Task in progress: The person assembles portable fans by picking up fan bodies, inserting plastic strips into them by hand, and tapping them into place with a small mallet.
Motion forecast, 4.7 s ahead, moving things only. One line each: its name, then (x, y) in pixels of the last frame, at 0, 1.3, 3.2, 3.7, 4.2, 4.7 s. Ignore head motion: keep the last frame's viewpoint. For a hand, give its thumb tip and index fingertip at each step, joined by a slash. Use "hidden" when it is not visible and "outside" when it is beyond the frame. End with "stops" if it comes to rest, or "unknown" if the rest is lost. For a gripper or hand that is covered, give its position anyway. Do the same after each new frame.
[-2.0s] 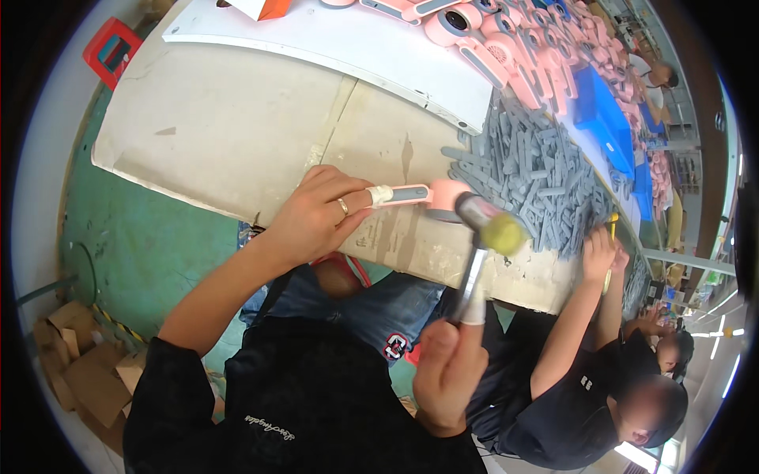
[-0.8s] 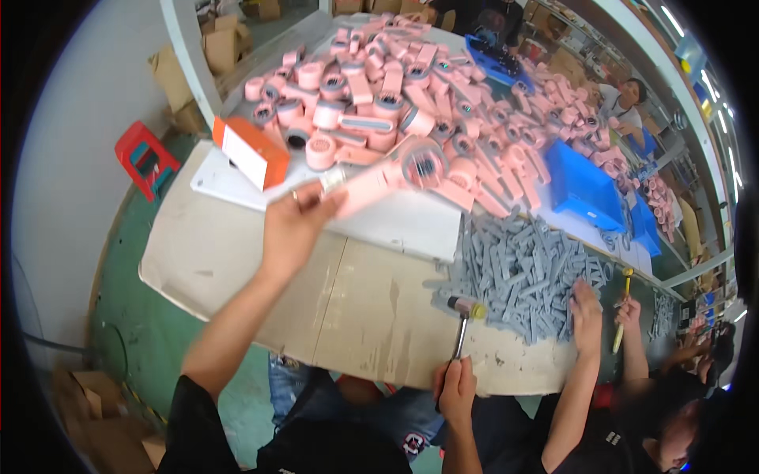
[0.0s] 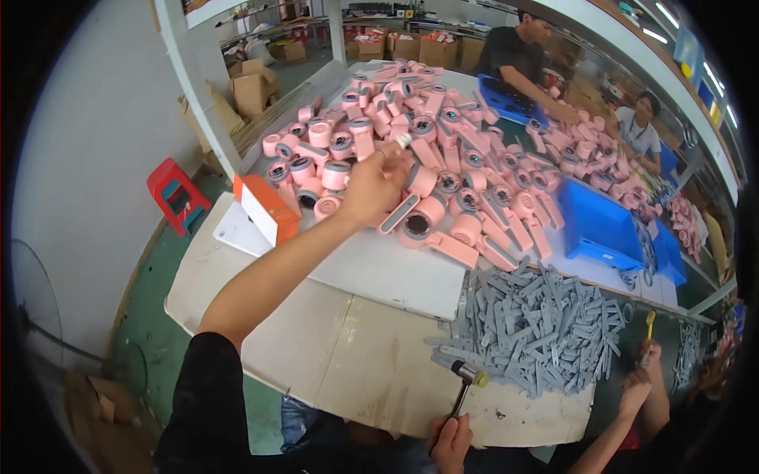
small mallet: (459, 403) (461, 375) (477, 380) (505, 385) stops
right hand: (442, 415)/(438, 421) (458, 393)/(446, 403) (444, 398)/(447, 405) (475, 398)/(474, 407) stops

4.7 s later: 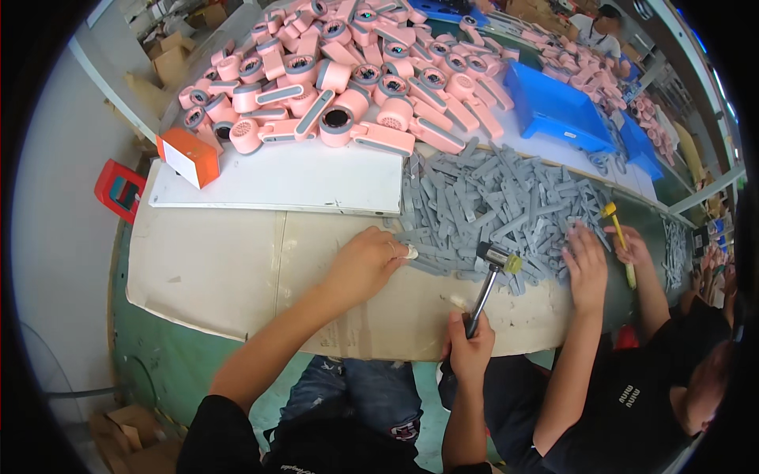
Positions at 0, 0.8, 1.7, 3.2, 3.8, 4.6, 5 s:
small mallet: (484, 294) (486, 290) (459, 280) (447, 294) (380, 263) (324, 305) (324, 305)
gray plastic strip: (425, 265) (406, 282) (363, 272) stops
left hand: (404, 264)/(406, 255) (398, 281)/(397, 275) (257, 158)/(223, 150) (310, 69)/(309, 61) (296, 230)/(297, 216) (307, 174)/(281, 130) (304, 176)/(281, 130)
right hand: (455, 313)/(455, 322) (461, 309)/(464, 322) (437, 295)/(442, 299) (416, 312)/(416, 312) (380, 286)/(394, 281) (411, 46)/(420, 36) (412, 34)/(427, 16)

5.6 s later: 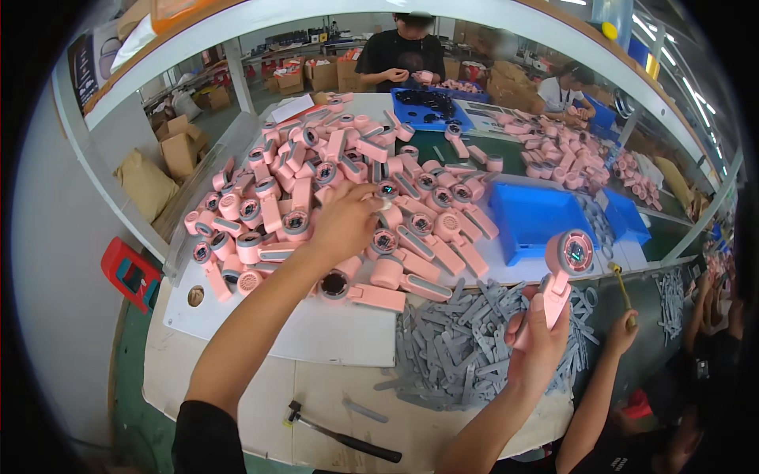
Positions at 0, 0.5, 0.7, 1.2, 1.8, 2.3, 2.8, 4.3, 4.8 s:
pink portable fan: (557, 282) (561, 282) (515, 264) (491, 267) (439, 276) (460, 275) (447, 279) (455, 263) (502, 249)
pink portable fan: (388, 199) (413, 185) (405, 179) (424, 223) (356, 222) (353, 257) (350, 265) (398, 251) (467, 242)
left hand: (369, 218)/(384, 203) (402, 202)/(415, 198) (391, 181)/(412, 172) (387, 248)/(417, 229) (357, 238)/(363, 221) (357, 281)/(358, 245) (354, 286)/(361, 259) (432, 283)/(412, 248) (499, 270)/(490, 242)
right hand: (543, 295)/(550, 283) (530, 302)/(552, 283) (473, 290)/(497, 270) (445, 284)/(464, 273) (447, 293)/(429, 272) (469, 292)/(446, 272) (452, 297)/(436, 285) (447, 289)/(451, 265) (504, 279)/(521, 255)

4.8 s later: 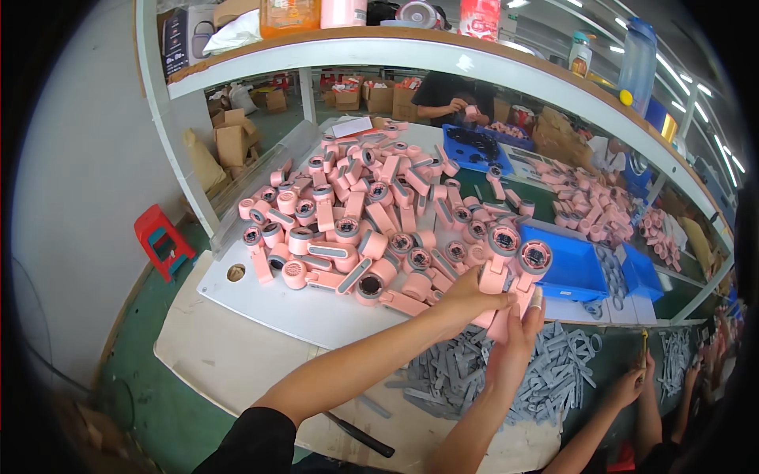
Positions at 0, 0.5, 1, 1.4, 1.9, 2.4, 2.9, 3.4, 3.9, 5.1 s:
small mallet: (350, 429) (350, 429) (350, 429) (350, 429) (341, 419) (400, 419) (393, 433) (392, 434) (395, 423) (398, 445)
pink portable fan: (523, 282) (434, 186) (427, 170) hidden hidden hidden hidden hidden hidden hidden
pink portable fan: (496, 270) (423, 173) (411, 161) hidden hidden hidden hidden hidden hidden hidden
left hand: (517, 297)/(514, 275) (438, 200)/(418, 187) (418, 170)/(408, 157) (328, 374)/(333, 355) (332, 420)/(332, 410) (307, 384)/(308, 371) (303, 385)/(307, 377) (306, 384)/(310, 369) (271, 442)/(391, 472) (302, 291)/(281, 258)
right hand: (520, 306)/(538, 291) (561, 347)/(575, 330) (563, 355)/(571, 328) (553, 375)/(565, 342) (352, 429)/(364, 411) (393, 440)/(409, 438) (405, 436)/(410, 439) (408, 436)/(413, 441) (410, 432)/(416, 436) (409, 448)/(416, 450)

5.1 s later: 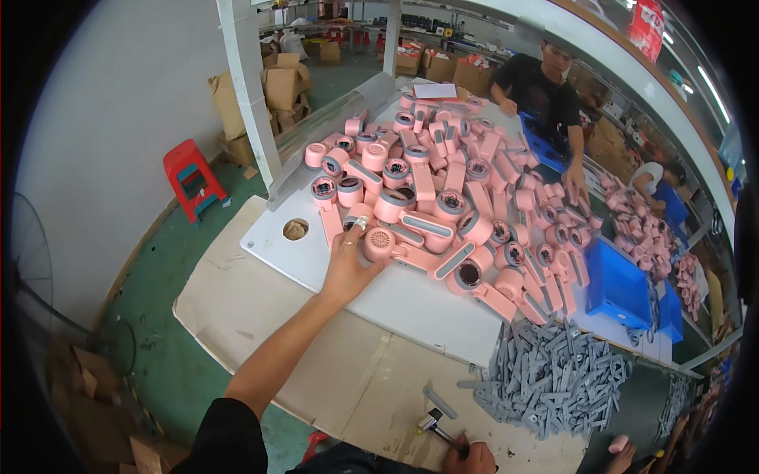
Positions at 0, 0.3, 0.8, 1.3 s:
small mallet: (448, 440) (443, 435) (492, 460) (504, 439)
left hand: (381, 260)/(365, 218) (379, 247)/(366, 212) (412, 363)/(412, 369) (425, 389)/(441, 380)
right hand: (459, 444)/(467, 448) (457, 441)/(464, 445) (487, 463)/(489, 468) (478, 444)/(474, 453)

